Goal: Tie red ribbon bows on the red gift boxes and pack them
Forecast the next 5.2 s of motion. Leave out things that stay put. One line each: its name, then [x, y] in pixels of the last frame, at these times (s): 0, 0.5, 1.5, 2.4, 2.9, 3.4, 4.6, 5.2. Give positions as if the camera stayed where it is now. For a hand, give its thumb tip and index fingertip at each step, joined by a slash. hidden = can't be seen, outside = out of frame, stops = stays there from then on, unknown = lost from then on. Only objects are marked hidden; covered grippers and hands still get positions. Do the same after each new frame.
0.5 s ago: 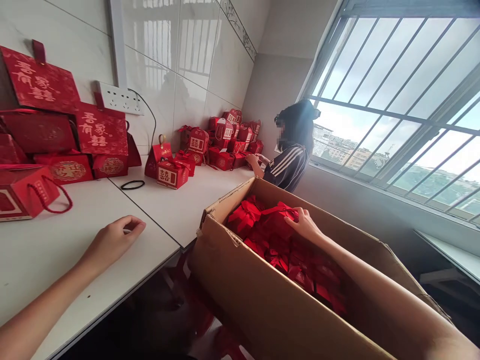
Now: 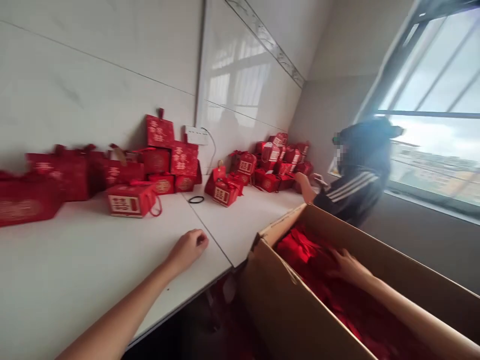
red gift box with ribbon bow and cord handle: [131, 200] [129, 201] [183, 233] [177, 231] [177, 220] [179, 219] [182, 232] [182, 233]
left hand: [208, 239]/[207, 245] [149, 213]/[132, 205] [166, 260]/[173, 214] [175, 240]/[163, 206] [168, 219]/[170, 206] [166, 224]/[174, 213] [170, 219]/[176, 219] [179, 228]/[181, 224]

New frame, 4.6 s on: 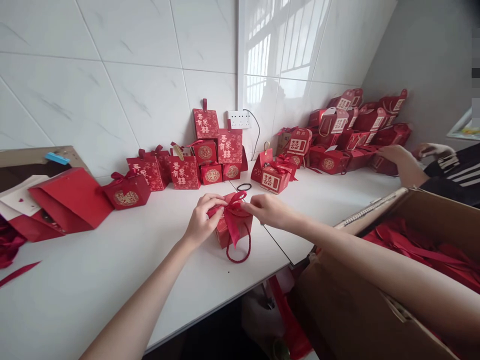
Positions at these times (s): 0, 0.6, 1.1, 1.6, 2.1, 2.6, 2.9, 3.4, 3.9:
left hand: [221, 207]/[227, 207] [231, 217]/[232, 213] [228, 212]/[229, 214] [229, 213]/[230, 214] [228, 212]/[229, 213] [229, 212]/[230, 213] [234, 214]/[235, 215] [235, 214]/[236, 215] [231, 213]/[231, 213]
right hand: [240, 205]/[253, 216] [240, 219]/[243, 221] [240, 228]/[245, 234] [243, 236]/[254, 245] [242, 243]/[257, 246] [241, 241]/[255, 254] [247, 243]/[251, 253] [245, 251]/[251, 264] [243, 239]/[263, 246]

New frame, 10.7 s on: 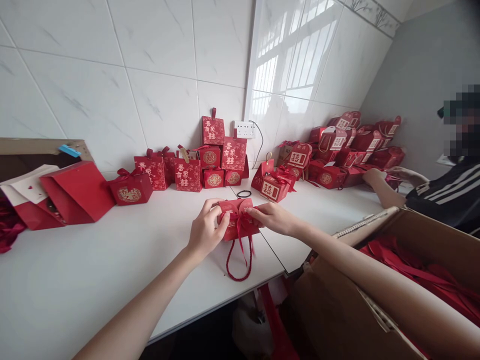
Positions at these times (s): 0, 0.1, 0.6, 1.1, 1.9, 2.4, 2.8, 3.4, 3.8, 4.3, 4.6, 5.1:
red gift box with ribbon bow and cord handle: [239, 218] [238, 218] [237, 217] [237, 217] [239, 220] [242, 220] [246, 204] [247, 202] [242, 209] stops
left hand: [227, 213]/[223, 221] [226, 212]/[222, 222] [223, 211]/[220, 219] [223, 211]/[220, 221] [225, 212]/[222, 210] [233, 222]/[229, 206] [228, 211]/[223, 216] [214, 205]/[212, 213] [227, 204]/[223, 206] [243, 233]/[246, 234] [244, 235]/[246, 236] [244, 235]/[247, 238]
right hand: [247, 210]/[262, 224] [249, 212]/[260, 224] [253, 216]/[263, 225] [256, 214]/[260, 226] [246, 236]/[240, 198] [249, 243]/[244, 196] [253, 224]/[250, 184] [251, 223]/[250, 182] [250, 227]/[244, 188] [244, 226]/[246, 186] stops

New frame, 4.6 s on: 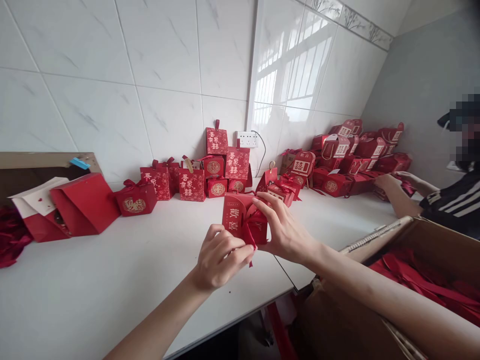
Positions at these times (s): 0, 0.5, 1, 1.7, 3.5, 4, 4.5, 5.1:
red gift box with ribbon bow and cord handle: [245, 219] [244, 221] [242, 232] [325, 246] [435, 298] outside outside hidden
left hand: [250, 248]/[253, 250] [251, 249]/[254, 252] [223, 215]/[220, 218] [219, 225]/[216, 228] [316, 351]/outside [216, 229]/[220, 232] unknown
right hand: [249, 240]/[252, 199] [249, 241]/[252, 200] [250, 252]/[244, 207] [347, 218]/[315, 237] outside/[431, 282] outside unknown

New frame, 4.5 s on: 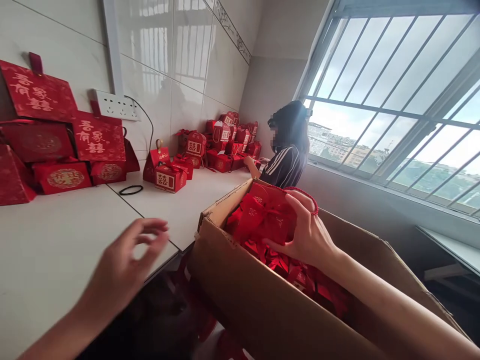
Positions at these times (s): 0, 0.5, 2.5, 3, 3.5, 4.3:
red gift box with ribbon bow and cord handle: [266, 215] [278, 225] [258, 232] [258, 232] hidden hidden
right hand: [265, 238]/[285, 193] [274, 252]/[302, 211] [265, 227]/[276, 211] unknown

